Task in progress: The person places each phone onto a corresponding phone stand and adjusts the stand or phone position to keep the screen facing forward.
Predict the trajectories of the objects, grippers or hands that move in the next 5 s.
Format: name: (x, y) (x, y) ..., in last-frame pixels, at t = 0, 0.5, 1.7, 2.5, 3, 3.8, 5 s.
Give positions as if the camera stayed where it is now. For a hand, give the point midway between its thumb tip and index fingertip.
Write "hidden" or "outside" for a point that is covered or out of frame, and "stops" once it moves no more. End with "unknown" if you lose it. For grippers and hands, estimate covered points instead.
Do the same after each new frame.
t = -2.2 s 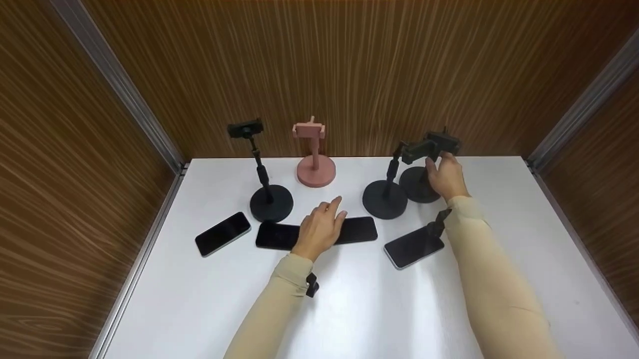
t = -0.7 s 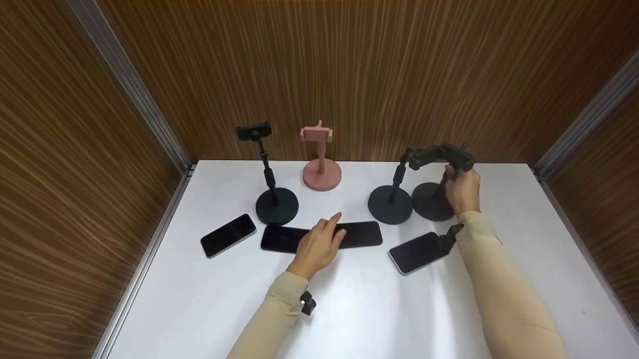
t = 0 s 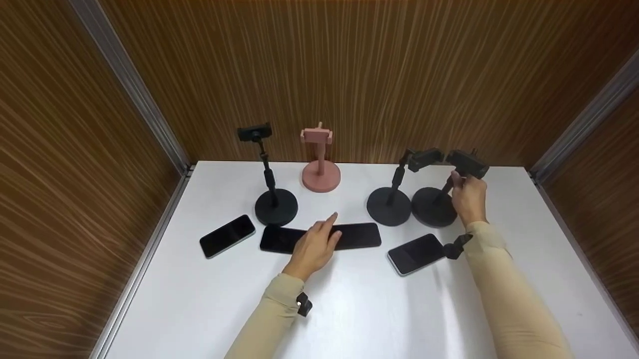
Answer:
black phone stand with round base: (444, 192) (446, 194) (451, 207) (432, 214) (424, 220) (406, 233) (370, 257)
left hand: (344, 220) (340, 222) (342, 229) (340, 236) (339, 240) (337, 239) (330, 244)
right hand: (459, 171) (464, 172) (470, 186) (451, 195) (441, 200) (421, 213) (380, 238)

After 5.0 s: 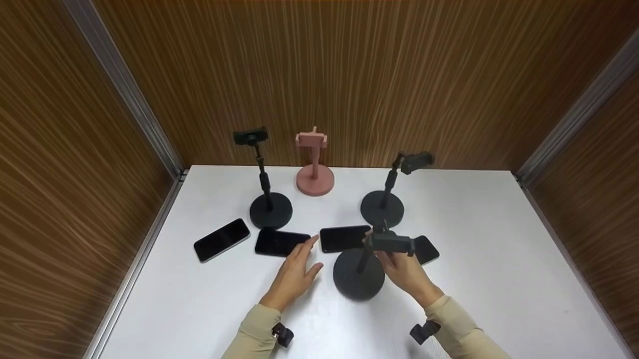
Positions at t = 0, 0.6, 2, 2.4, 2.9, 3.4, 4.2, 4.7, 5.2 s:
black phone stand with round base: (364, 258) (360, 252) (356, 249) stops
black smartphone with silver edge: (422, 250) (422, 250) (422, 250) (422, 250) (413, 256) (412, 256) (418, 266) (424, 279) (426, 289)
left hand: (325, 247) (327, 248) (327, 262) (328, 257) (328, 251) (329, 248) (335, 246) (338, 244) (339, 242)
right hand: (375, 240) (367, 233) (361, 228) (396, 228) (413, 246) (413, 251) (416, 260) (422, 268) (423, 275)

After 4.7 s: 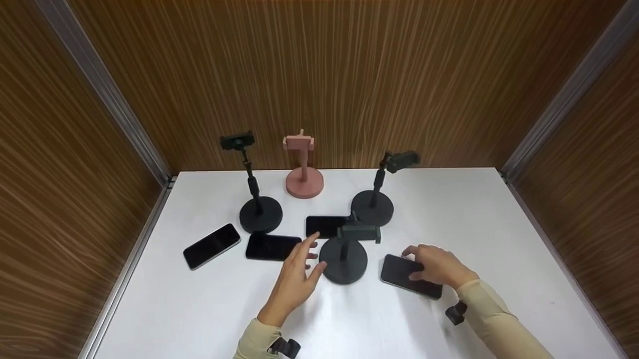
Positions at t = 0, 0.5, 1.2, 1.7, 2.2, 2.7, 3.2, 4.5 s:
black smartphone with silver edge: (409, 276) (411, 285) (411, 285) (408, 273) (417, 259) (417, 246) (422, 234) (422, 211)
left hand: (328, 246) (329, 244) (329, 240) (333, 238) (337, 239) (343, 238) (345, 235) (349, 235)
right hand: (412, 266) (413, 272) (410, 271) (408, 266) (419, 250) (420, 236) (426, 223) (431, 204)

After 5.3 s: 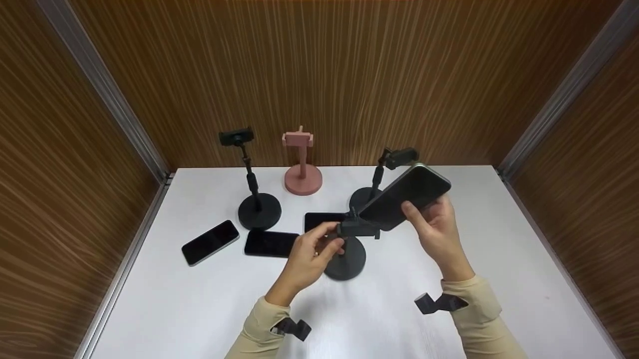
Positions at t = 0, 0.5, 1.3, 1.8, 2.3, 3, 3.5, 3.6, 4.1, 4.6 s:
black smartphone with silver edge: (404, 197) (393, 200) (375, 208) (372, 209) stops
right hand: (411, 192) (401, 194) (381, 204) (380, 204) (380, 206) (380, 206) (380, 209) (380, 210) (378, 209) (379, 198)

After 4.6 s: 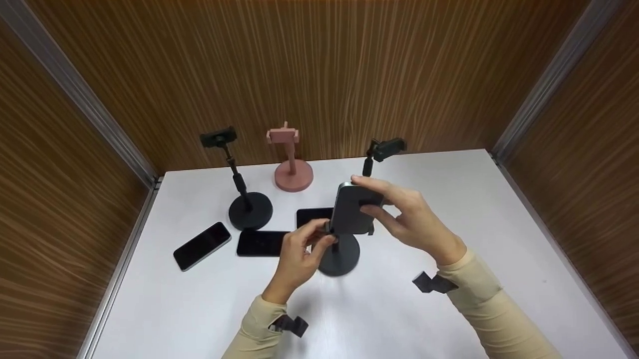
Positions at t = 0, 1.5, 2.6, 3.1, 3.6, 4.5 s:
black smartphone with silver edge: (355, 209) (352, 216) (351, 224) stops
right hand: (364, 194) (357, 203) (355, 211) (355, 216) (356, 218) (366, 211)

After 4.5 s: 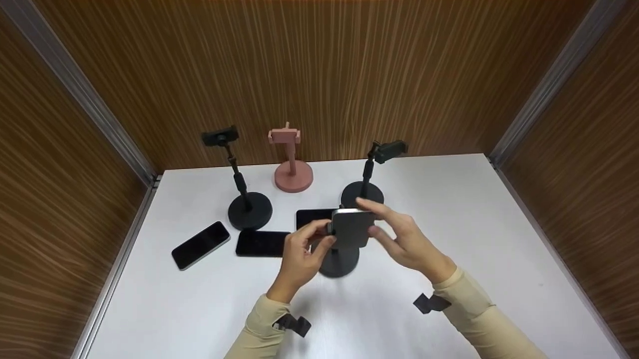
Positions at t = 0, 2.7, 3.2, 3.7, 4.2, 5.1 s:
black phone stand with round base: (337, 252) hidden hidden (375, 237) (395, 230) (408, 218)
black smartphone with silver edge: (351, 228) hidden hidden (407, 221) (431, 213) (446, 197)

